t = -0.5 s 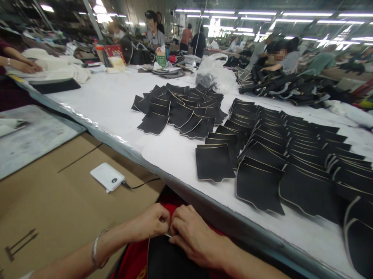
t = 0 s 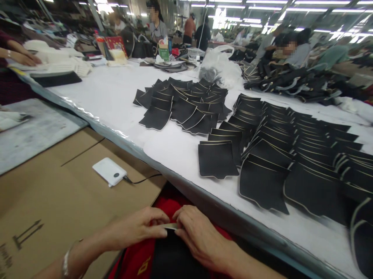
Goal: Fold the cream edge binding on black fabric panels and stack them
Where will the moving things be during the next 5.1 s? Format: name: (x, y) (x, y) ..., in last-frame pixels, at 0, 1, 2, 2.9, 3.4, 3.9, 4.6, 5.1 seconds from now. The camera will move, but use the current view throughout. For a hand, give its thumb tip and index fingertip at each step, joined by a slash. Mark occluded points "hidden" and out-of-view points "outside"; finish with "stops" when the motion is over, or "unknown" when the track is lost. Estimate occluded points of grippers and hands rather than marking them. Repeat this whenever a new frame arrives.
black fabric panel with cream edge: (154, 118) (154, 118) (154, 118) (154, 118) (152, 118) (143, 144) (173, 219) (174, 233)
right hand: (179, 231)/(177, 230) (181, 238)/(181, 232) (190, 231)/(194, 238) (163, 165)/(161, 161) (150, 131)/(157, 118) (162, 143)/(149, 136) (194, 232)/(183, 225) (179, 215)/(176, 209)

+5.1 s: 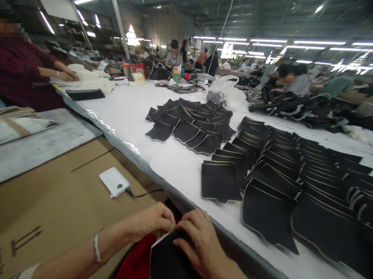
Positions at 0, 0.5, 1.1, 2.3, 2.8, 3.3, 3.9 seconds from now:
black fabric panel with cream edge: (170, 259) (166, 267) (166, 269) (172, 271) (175, 270) (177, 272) (174, 264)
left hand: (175, 229)/(174, 233) (172, 236)/(170, 239) (165, 233)/(166, 237) (169, 240)/(172, 249) (170, 240)/(178, 243) (182, 237)/(180, 247) (183, 235)/(172, 247)
right hand: (177, 239)/(174, 231) (172, 245)/(176, 241) (172, 259)/(177, 257) (176, 237)/(178, 241) (182, 244)/(181, 242) (181, 238)/(186, 247) (184, 232)/(186, 240)

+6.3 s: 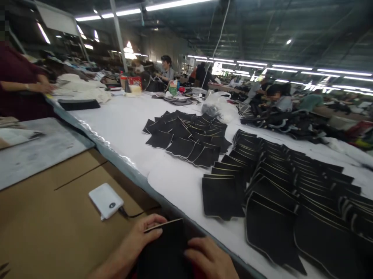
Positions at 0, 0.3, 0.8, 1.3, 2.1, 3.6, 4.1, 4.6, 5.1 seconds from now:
black fabric panel with cream edge: (163, 250) outside outside outside outside outside outside outside outside
left hand: (166, 231)/(167, 228) (180, 245)/(176, 256) (171, 255)/(165, 265) (163, 255)/(161, 260) (157, 265)/(157, 266) (156, 265)/(163, 275) (165, 265)/(171, 274) (165, 262)/(170, 271) (178, 261)/(171, 274)
right hand: outside/(182, 256) (193, 263)/(193, 270) (186, 263)/(189, 268) (168, 270)/(164, 258) (163, 275)/(166, 267) (166, 261)/(170, 267) (175, 265)/(172, 264) (177, 264)/(177, 266) (180, 262)/(181, 267)

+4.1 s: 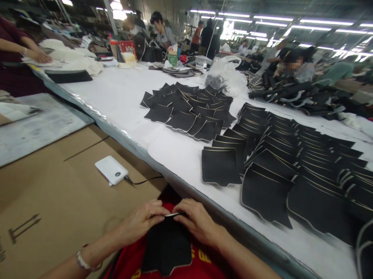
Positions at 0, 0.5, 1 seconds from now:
left hand: (165, 217)/(171, 223) (166, 215)/(170, 221) (177, 215)/(171, 223)
right hand: (174, 217)/(172, 217) (177, 217)/(176, 218) (179, 215)/(180, 219)

